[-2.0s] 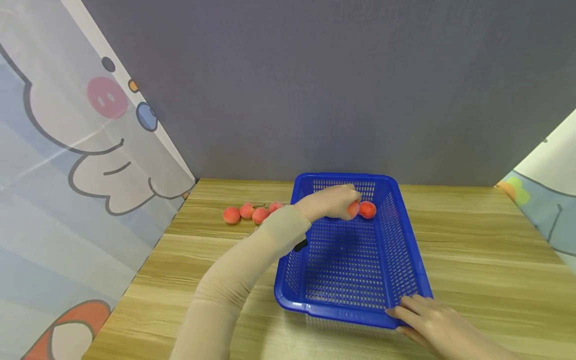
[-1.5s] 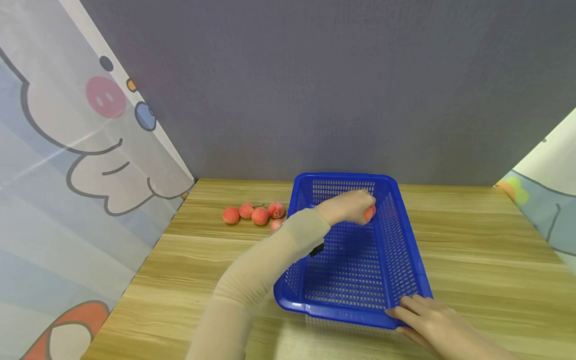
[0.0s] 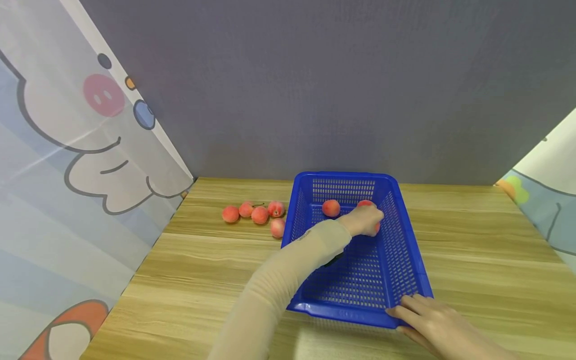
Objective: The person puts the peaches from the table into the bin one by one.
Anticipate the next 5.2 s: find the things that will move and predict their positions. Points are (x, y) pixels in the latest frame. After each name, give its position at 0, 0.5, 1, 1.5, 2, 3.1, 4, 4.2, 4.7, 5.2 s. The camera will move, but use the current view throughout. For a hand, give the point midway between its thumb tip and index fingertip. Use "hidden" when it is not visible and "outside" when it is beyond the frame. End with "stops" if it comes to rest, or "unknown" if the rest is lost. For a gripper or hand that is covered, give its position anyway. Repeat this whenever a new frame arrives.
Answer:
left hand: (379, 231) (378, 232) (378, 235) (379, 231) (379, 231) (381, 226) (346, 205) (331, 198) (300, 193) (278, 197)

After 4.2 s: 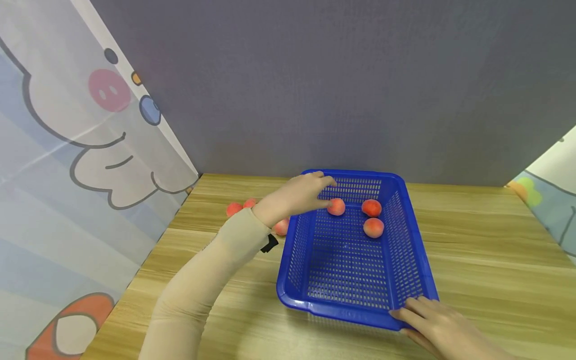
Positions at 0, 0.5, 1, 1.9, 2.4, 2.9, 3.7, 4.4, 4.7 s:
pale pink peach: (282, 227) (282, 227) (282, 227) (282, 227) (284, 225) (284, 225) (283, 225) (279, 214) (279, 205)
left hand: (336, 197) (304, 191) (282, 195) (284, 225) (288, 226) (286, 227) (281, 227) (277, 218) (278, 208)

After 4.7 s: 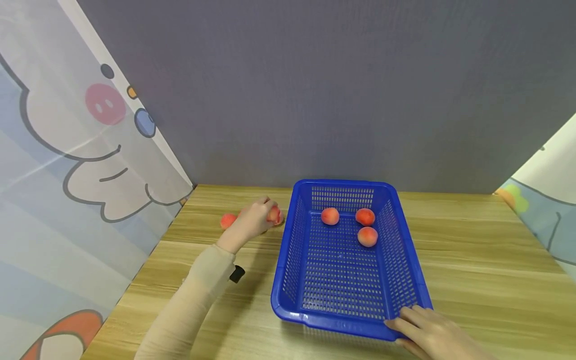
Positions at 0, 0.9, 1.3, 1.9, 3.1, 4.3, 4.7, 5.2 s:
pale pink peach: (274, 214) (295, 200) (309, 198) (330, 202) (339, 225) (333, 237) stops
left hand: (273, 217) (297, 202) (311, 200) (333, 205) (343, 226) (338, 240) stops

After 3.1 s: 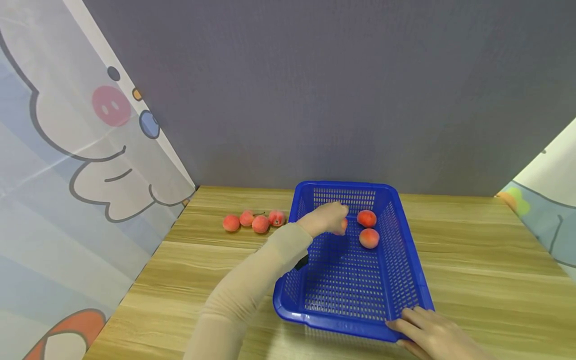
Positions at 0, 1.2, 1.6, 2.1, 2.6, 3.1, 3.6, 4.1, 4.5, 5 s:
pale pink peach: (340, 226) (335, 238) (334, 238) (333, 239) (326, 244) (327, 238) stops
left hand: (345, 228) (339, 241) (341, 240) (342, 241) (345, 242) (344, 240) (348, 233) (347, 221) (329, 215) (297, 209)

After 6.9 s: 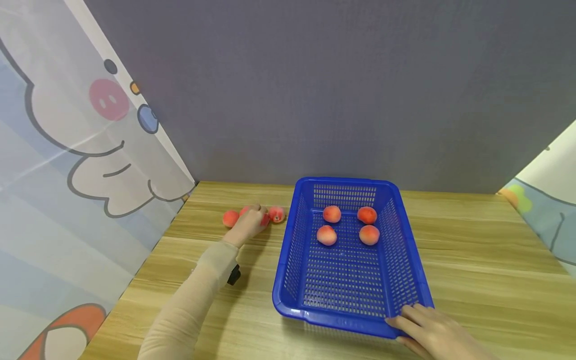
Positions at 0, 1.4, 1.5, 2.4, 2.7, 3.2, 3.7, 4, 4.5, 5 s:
coral-red peach: (263, 220) (260, 218) (260, 216) (280, 202) (294, 201) (323, 202) (355, 209) (370, 218) (381, 235) (381, 247)
left hand: (262, 221) (257, 225) (258, 223) (277, 206) (292, 205) (321, 205) (354, 214) (372, 224) (382, 241) (382, 253)

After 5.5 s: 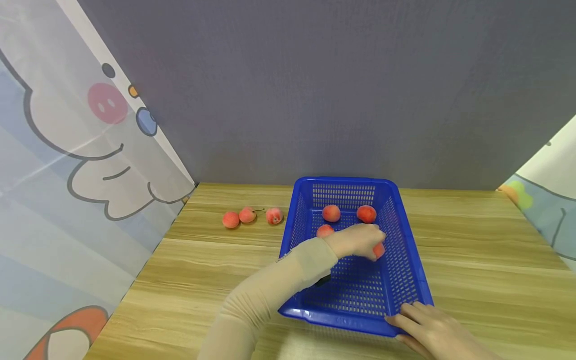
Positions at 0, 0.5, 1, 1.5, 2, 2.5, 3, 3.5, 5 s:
left hand: (379, 256) (378, 262) (379, 265) (381, 266) (384, 266) (385, 265) (386, 257) (384, 241) (314, 200)

